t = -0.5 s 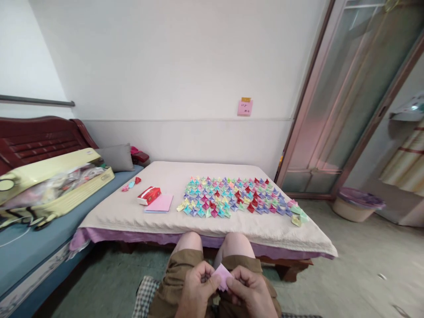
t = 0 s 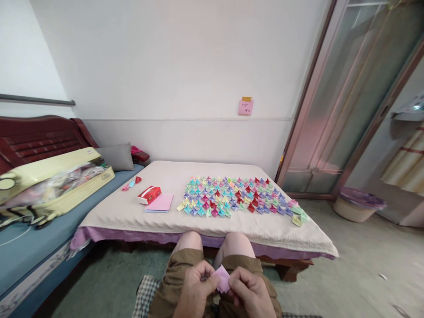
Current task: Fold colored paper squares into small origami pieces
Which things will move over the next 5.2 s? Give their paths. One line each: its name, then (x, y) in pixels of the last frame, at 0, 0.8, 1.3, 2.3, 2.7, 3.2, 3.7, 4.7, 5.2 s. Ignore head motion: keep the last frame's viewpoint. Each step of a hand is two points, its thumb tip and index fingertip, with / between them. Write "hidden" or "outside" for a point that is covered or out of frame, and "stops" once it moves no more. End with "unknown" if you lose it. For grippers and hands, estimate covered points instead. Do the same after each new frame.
small pink origami piece: (223, 279) (229, 286) (223, 284) (225, 291) (225, 293) (228, 290) (223, 289) (223, 289) (228, 284)
left hand: (223, 272)/(216, 283) (224, 279)/(226, 274) (225, 279)/(219, 283) (224, 287)/(223, 296) (221, 287)/(221, 286) (227, 293)/(225, 282) (229, 293)/(225, 292) (223, 271)/(221, 288) (223, 289)/(231, 289)
right hand: (227, 275)/(233, 292) (229, 288)/(225, 292) (224, 280)/(232, 289) (232, 292)/(230, 304) (233, 300)/(229, 308) (235, 296)/(229, 288) (226, 291)/(225, 296) (227, 275)/(232, 295) (229, 268)/(237, 290)

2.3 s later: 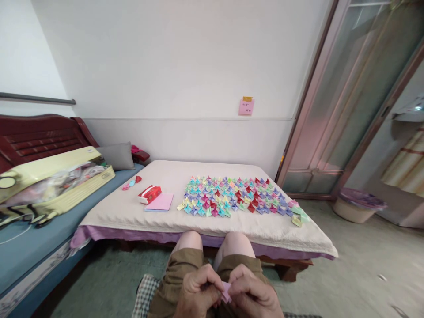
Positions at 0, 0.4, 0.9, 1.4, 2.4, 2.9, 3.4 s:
left hand: (224, 286)/(224, 295) (221, 286)/(222, 286) (227, 292)/(225, 281) (229, 292)/(225, 291) (223, 270)/(221, 287) (223, 288)/(231, 289) (215, 279)/(224, 282)
right hand: (232, 292)/(230, 303) (234, 299)/(230, 307) (235, 295)/(229, 287) (227, 290)/(225, 295) (227, 275)/(232, 294) (230, 268)/(237, 289) (231, 282)/(228, 290)

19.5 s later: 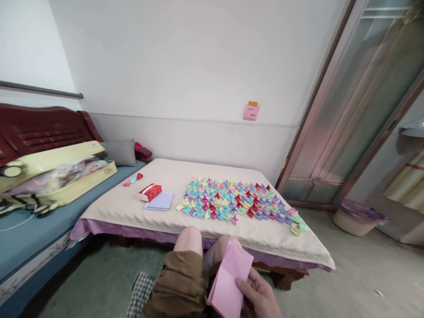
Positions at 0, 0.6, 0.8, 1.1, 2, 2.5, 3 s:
pink paper square: (231, 281) (229, 284) (229, 291) (227, 280) (222, 278) (223, 275) (228, 275)
left hand: (199, 243)/(201, 228) outside/(228, 303) outside/(225, 306) (203, 261)/(202, 247) (217, 290)/(223, 283) (225, 295)/(227, 281) (223, 284)/(220, 266)
right hand: (235, 278)/(233, 260) (235, 292)/(229, 268) (236, 288)/(235, 265) (242, 286)/(242, 264) (241, 308)/(231, 303) (236, 290)/(244, 305) (229, 294)/(227, 276)

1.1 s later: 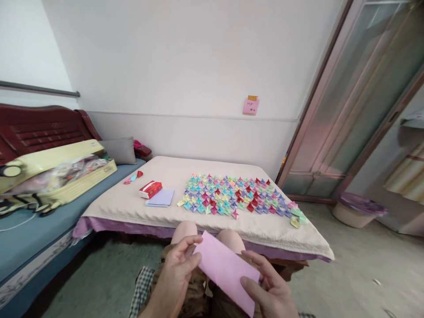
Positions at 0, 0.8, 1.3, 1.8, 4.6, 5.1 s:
pink paper square: (227, 271) (222, 270) (223, 267) (228, 267) (226, 282) (227, 279)
left hand: (203, 253)/(202, 241) (217, 281)/(223, 275) (225, 286)/(227, 273) (223, 275)/(220, 258) unknown
right hand: (241, 277)/(241, 256) (241, 298)/(231, 293) (236, 280)/(244, 294) (229, 285)/(227, 267) (248, 288)/(241, 287) (245, 288)/(243, 294)

